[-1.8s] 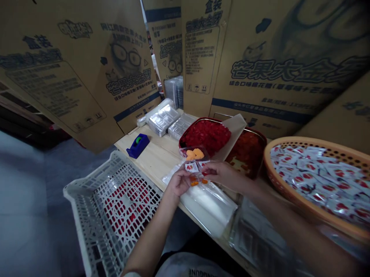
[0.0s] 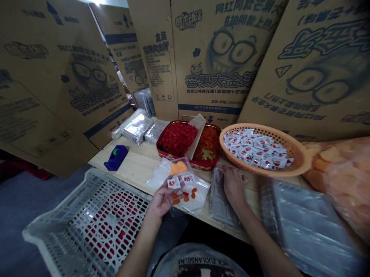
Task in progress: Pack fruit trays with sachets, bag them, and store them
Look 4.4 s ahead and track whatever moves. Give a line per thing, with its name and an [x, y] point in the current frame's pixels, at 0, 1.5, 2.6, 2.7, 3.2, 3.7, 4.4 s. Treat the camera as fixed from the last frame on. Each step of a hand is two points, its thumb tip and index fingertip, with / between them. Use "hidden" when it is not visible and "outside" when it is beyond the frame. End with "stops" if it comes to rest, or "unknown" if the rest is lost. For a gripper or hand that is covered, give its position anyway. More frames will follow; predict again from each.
clear tray of fruit and sachets: [182, 183] [185, 187] [231, 189] [233, 190] [237, 191] [239, 190] [225, 183]
clear plastic tray lid: [225, 199] [187, 190] [231, 191] [233, 192] [237, 193] [239, 192] [225, 184]
clear plastic bag: [176, 189] [176, 189] [176, 189] [176, 189] [176, 189] [180, 189] [211, 203]
left hand: [173, 192]/[173, 174] [176, 194]/[177, 177] [188, 175]/[189, 172] [189, 176]/[190, 173] [183, 196]/[187, 195] [180, 188]/[179, 186] [216, 210]/[220, 203]
right hand: [224, 171]/[222, 167] [186, 172]/[185, 169] [238, 179]/[234, 173] [241, 180]/[237, 174] [246, 182]/[242, 174] [249, 182]/[246, 174] [235, 177]/[233, 171]

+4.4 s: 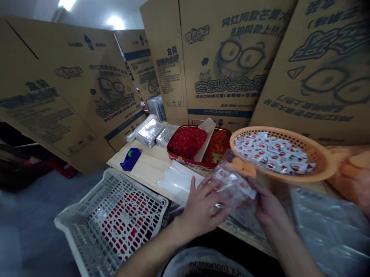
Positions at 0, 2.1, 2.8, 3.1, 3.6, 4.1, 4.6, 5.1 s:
clear tray of fruit and sachets: [236, 185] [261, 169] [228, 200] [226, 191] [244, 182] [233, 193] [241, 207] [253, 195]
clear plastic tray lid: [236, 185] [261, 169] [230, 200] [228, 191] [245, 182] [234, 193] [243, 205] [254, 194]
clear plastic bag: [220, 199] [199, 220] [206, 213] [197, 201] [197, 195] [196, 190] [205, 188] [204, 194]
left hand: [226, 208]/[230, 202] [203, 205]/[195, 201] [199, 193]/[198, 194] [192, 185]/[187, 184] [186, 185]/[180, 181] [189, 181]/[187, 184] [215, 196]/[192, 165] [195, 187]/[192, 180]
right hand: [246, 179]/[244, 173] [274, 167]/[266, 156] [227, 184]/[221, 183] [231, 179]/[228, 172] [247, 179]/[243, 172] [235, 186]/[231, 177] [234, 200]/[236, 196] [252, 184]/[247, 178]

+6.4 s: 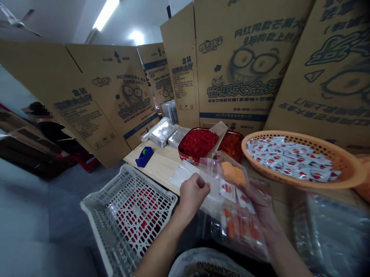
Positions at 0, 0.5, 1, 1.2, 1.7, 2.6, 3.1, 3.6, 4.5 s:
clear tray of fruit and sachets: [238, 204] [253, 199] [265, 191] [277, 158] [255, 142] [258, 162] [260, 149] [252, 154] [257, 155]
clear plastic tray lid: [239, 204] [254, 198] [266, 190] [277, 157] [256, 140] [258, 160] [260, 147] [252, 152] [257, 154]
clear plastic bag: [213, 196] [213, 189] [214, 188] [216, 196] [225, 207] [210, 201] [226, 206] [226, 212] [222, 211]
left hand: [209, 184]/[204, 186] [203, 182]/[197, 182] [206, 193]/[199, 182] [212, 200]/[204, 190] [218, 216]/[208, 200] [209, 198]/[201, 191] [217, 212]/[207, 200] [216, 212]/[207, 201] [218, 216]/[209, 205]
right hand: [239, 189]/[235, 183] [250, 189]/[244, 179] [270, 187]/[266, 177] [292, 164]/[284, 150] [276, 142]/[271, 132] [271, 162]/[270, 155] [279, 151]/[277, 143] [270, 155]/[269, 148] [277, 157]/[281, 155]

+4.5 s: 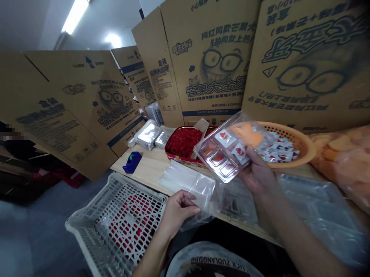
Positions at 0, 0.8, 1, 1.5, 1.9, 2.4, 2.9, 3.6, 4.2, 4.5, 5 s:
clear tray of fruit and sachets: [230, 147] [226, 152] [228, 154] [234, 155] [232, 156] [234, 160] [236, 160] [236, 167] [246, 159] [245, 160] [240, 165]
clear plastic tray lid: [230, 145] [226, 150] [228, 152] [234, 153] [233, 154] [236, 159] [237, 159] [238, 166] [246, 157] [245, 158] [240, 164]
clear plastic bag: [205, 204] [211, 204] [209, 208] [211, 206] [212, 208] [214, 211] [214, 212] [214, 221] [216, 218] [220, 220] [219, 218]
left hand: [202, 209]/[194, 200] [198, 204]/[194, 199] [200, 211]/[195, 205] [205, 215]/[195, 210] [208, 220]/[197, 210] [203, 219]/[195, 210] [203, 219]/[196, 214] [200, 219]/[197, 218] [203, 225]/[204, 215] [203, 227]/[204, 218] [203, 228]/[202, 215]
right hand: [245, 146]/[248, 144] [241, 152]/[241, 147] [243, 153]/[245, 151] [249, 154]/[251, 153] [250, 157]/[251, 152] [252, 161]/[253, 156] [252, 163]/[256, 159] [251, 169]/[253, 164] [262, 165]/[270, 162] [263, 163]/[269, 164] [256, 168]/[264, 166]

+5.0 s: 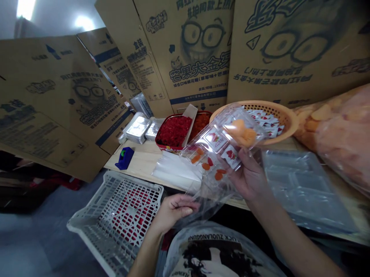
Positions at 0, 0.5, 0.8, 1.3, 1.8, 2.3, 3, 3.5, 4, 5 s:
clear tray of fruit and sachets: [223, 148] [225, 149] [224, 148] [223, 150] [220, 151] [219, 141] [215, 153] [209, 162] [198, 169] [196, 180]
clear plastic tray lid: [223, 146] [225, 147] [224, 146] [224, 148] [220, 149] [221, 140] [215, 151] [209, 160] [198, 167] [195, 179]
clear plastic bag: [208, 200] [205, 206] [207, 206] [207, 205] [201, 206] [203, 199] [194, 201] [189, 204] [184, 219] [190, 212]
left hand: [193, 211]/[192, 200] [192, 213]/[194, 202] [194, 218]/[196, 207] [191, 216]/[195, 205] [182, 192]/[189, 201] [184, 198]/[195, 208] [179, 187]/[188, 186] [176, 188]/[181, 179] [183, 182]/[186, 177] [182, 179]/[188, 174]
right hand: [238, 148]/[246, 146] [240, 151]/[246, 147] [240, 150]/[247, 146] [239, 153]/[242, 150] [235, 155]/[241, 151] [234, 148]/[236, 146] [229, 157]/[231, 150] [220, 158]/[221, 149] [206, 160]/[206, 154] [199, 152]/[203, 147]

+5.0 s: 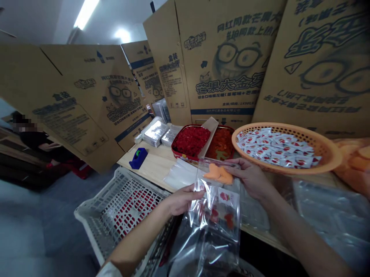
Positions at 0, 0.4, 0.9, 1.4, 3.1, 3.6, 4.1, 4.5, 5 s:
clear tray of fruit and sachets: [216, 197] [206, 197] [200, 225] [200, 204] [109, 180] [109, 173] [125, 178] stops
clear plastic tray lid: [216, 195] [206, 196] [200, 224] [200, 202] [109, 179] [109, 172] [125, 178] stops
clear plastic bag: [208, 231] [201, 220] [199, 227] [200, 200] [108, 181] [108, 174] [125, 178] stops
left hand: [202, 192]/[207, 188] [199, 173]/[202, 171] [192, 179]/[192, 175] [185, 184]/[185, 174] [107, 176]/[108, 177] [103, 175]/[99, 177] unknown
right hand: [224, 167]/[227, 163] [214, 166]/[218, 165] [202, 182]/[206, 188] [208, 179]/[210, 182] unknown

